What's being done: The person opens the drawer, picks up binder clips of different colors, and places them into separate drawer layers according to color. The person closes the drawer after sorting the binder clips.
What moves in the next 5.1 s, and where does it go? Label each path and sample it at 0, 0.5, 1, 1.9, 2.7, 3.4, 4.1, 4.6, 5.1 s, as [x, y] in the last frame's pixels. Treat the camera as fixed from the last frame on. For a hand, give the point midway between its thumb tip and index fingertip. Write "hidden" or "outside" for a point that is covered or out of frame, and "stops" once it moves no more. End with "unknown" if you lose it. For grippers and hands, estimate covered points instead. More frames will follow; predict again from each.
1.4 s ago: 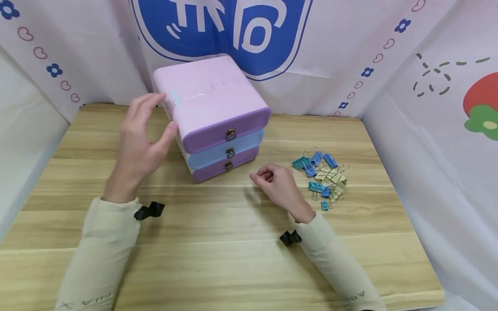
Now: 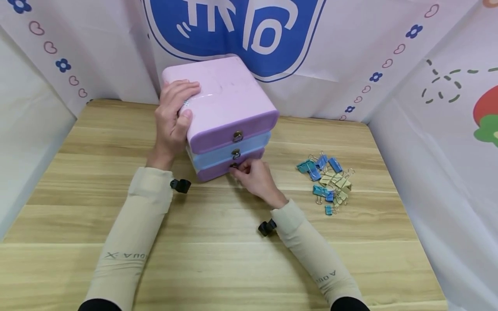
purple bottom drawer: [229, 167] [230, 168] [233, 173] [239, 186] [242, 197] stops
right hand: [228, 173] [229, 173] [233, 180] [239, 194] [243, 204] [245, 206] [277, 181] [304, 166] [307, 162]

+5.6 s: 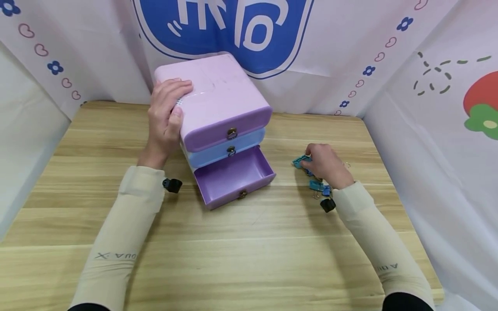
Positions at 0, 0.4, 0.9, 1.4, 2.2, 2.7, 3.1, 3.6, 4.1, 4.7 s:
bunch of teal binder clips: [302, 162] [300, 161] [298, 160] [294, 155] [273, 154] [253, 156] [246, 167] [242, 173] [247, 171] [247, 171]
right hand: [297, 159] [293, 161] [291, 159] [287, 157] [265, 155] [248, 158] [246, 168] [244, 171] [245, 162] [274, 153]

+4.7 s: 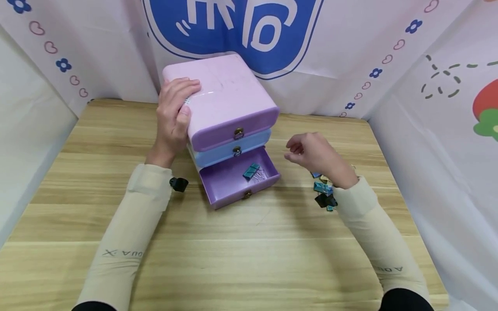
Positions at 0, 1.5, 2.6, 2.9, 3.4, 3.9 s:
bunch of teal binder clips: [321, 187] [321, 187] [318, 186] [310, 179] [288, 172] [271, 169]
right hand: [280, 154] [315, 191] [318, 185] [309, 180] [286, 172] [267, 167]

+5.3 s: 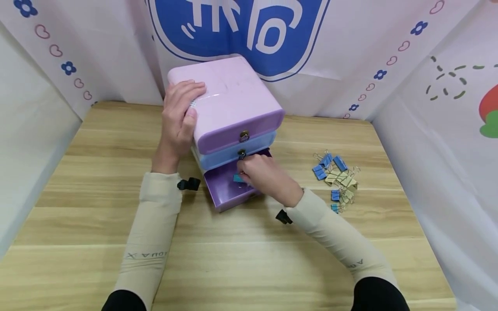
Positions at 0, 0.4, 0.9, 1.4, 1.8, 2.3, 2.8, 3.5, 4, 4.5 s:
right hand: [235, 175] [232, 179] [235, 180] [249, 179] [269, 182] [295, 186] [317, 189] [334, 207] [330, 211] [328, 211]

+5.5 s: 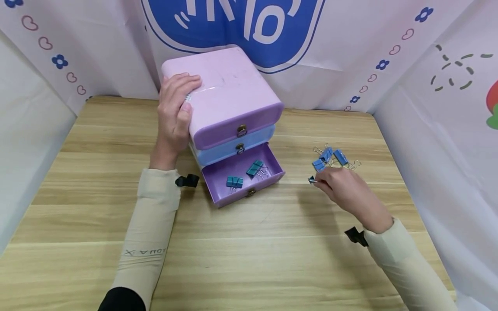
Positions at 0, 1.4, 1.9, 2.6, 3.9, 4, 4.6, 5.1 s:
small teal binder clip: [312, 180] [259, 165] [246, 177] stops
right hand: [310, 185] [258, 173] [247, 177] [247, 168] [256, 198] [253, 199] [243, 195] [247, 201]

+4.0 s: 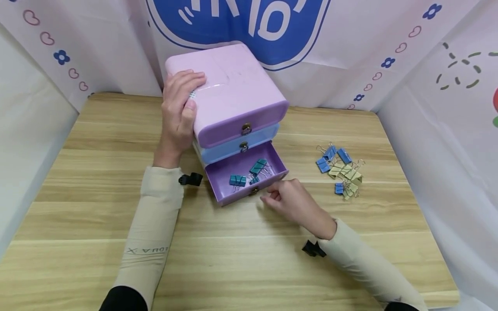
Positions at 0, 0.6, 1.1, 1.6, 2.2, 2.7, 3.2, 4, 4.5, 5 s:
purple bottom drawer: [253, 190] [253, 190] [252, 190] [253, 190] [248, 181] [243, 171] [240, 163] [238, 160] stops
right hand: [257, 198] [246, 194] [251, 200] [247, 198] [242, 188] [237, 177] [233, 170] [232, 166] [237, 164] [235, 155]

